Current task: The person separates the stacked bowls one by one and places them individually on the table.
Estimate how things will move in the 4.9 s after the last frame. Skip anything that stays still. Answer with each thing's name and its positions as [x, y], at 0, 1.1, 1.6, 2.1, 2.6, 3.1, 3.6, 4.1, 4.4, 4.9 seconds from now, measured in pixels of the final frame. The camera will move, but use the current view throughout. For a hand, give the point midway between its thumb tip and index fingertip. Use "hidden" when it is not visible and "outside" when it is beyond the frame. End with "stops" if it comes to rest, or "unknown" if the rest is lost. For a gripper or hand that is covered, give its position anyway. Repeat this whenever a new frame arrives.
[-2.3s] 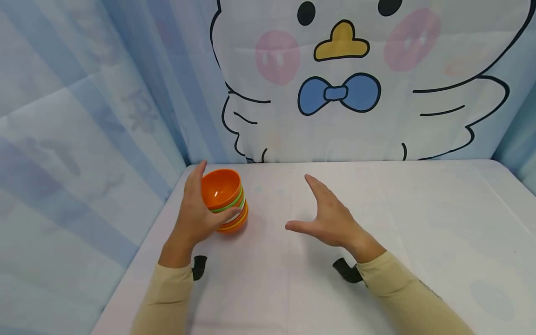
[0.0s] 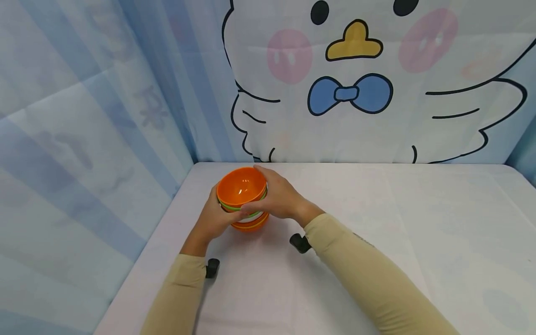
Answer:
orange plastic bowl: [242, 188] [255, 163] [294, 160] [309, 172] stops
green plastic bowl: [238, 207] [241, 191] stops
right hand: [249, 185] [266, 164] [302, 161] [317, 171] [318, 175] [319, 177] [316, 177] [318, 168] [293, 164] [254, 186]

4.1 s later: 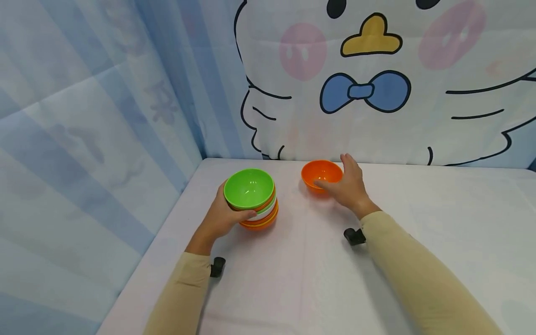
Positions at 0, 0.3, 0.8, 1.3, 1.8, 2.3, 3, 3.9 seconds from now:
green plastic bowl: [249, 189] [249, 189] [249, 189] [250, 190] [250, 190] [253, 187] [281, 169] [366, 173]
right hand: [329, 167] [304, 163] [264, 185] [260, 188] [260, 188] [263, 184] [291, 169] [374, 171]

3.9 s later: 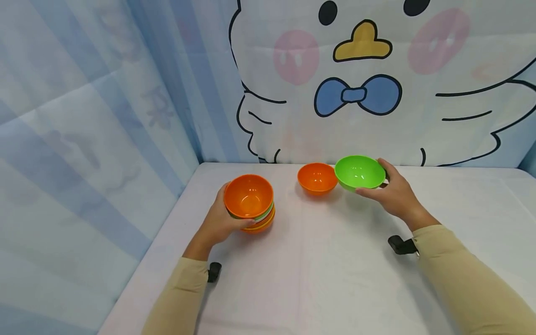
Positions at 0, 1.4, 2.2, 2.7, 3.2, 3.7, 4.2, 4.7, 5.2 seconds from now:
orange plastic bowl: [249, 196] [249, 196] [249, 196] [249, 196] [248, 197] [248, 197] [249, 197] [254, 185] [277, 177]
right hand: [368, 173] [368, 180] [363, 172] [282, 189] [259, 194] [256, 195] [256, 194] [263, 183] [284, 177]

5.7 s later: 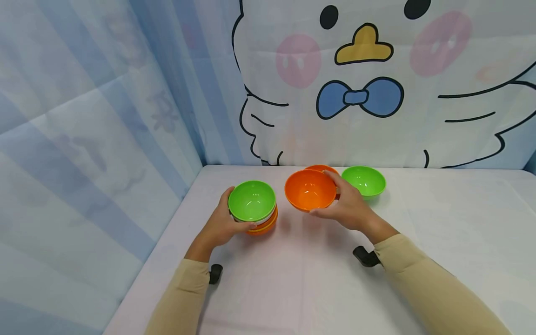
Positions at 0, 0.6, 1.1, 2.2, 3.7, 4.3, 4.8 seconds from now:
orange plastic bowl: [311, 191] [321, 207] [323, 210] stops
right hand: [317, 190] [329, 204] [330, 207] [330, 212] [302, 195] [266, 198] [259, 199]

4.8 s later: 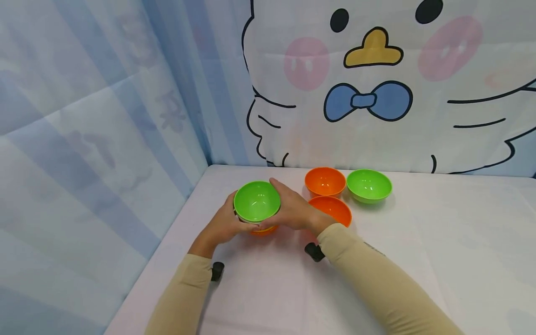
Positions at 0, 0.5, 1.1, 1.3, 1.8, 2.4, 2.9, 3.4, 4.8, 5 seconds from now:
green plastic bowl: [257, 202] [257, 202] [263, 197] [272, 193] [307, 192] [359, 200] [378, 211] [381, 217] stops
right hand: [265, 200] [264, 199] [271, 192] [279, 190] [314, 190] [365, 200] [384, 210] [387, 217] stops

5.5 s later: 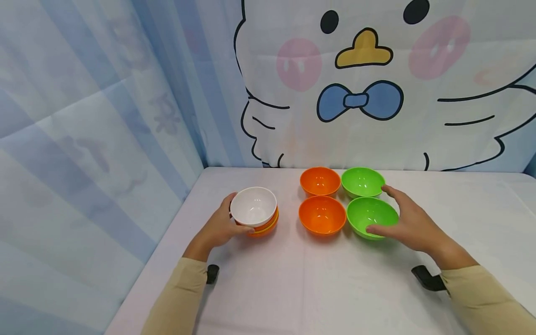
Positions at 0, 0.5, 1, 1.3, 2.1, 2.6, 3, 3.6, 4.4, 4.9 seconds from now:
white plastic bowl: [253, 207] [253, 207] [253, 207] [253, 207] [254, 206] [253, 204] [259, 203] [293, 224] [325, 258] [327, 263]
stack of nested orange bowls: [261, 229] [263, 229] [261, 231] [260, 232] [260, 231] [258, 229] [253, 224] [254, 213] stops
right hand: [373, 206] [323, 197] [271, 201] [262, 202] [261, 204] [260, 201] [267, 200] [300, 222] [333, 256] [335, 260]

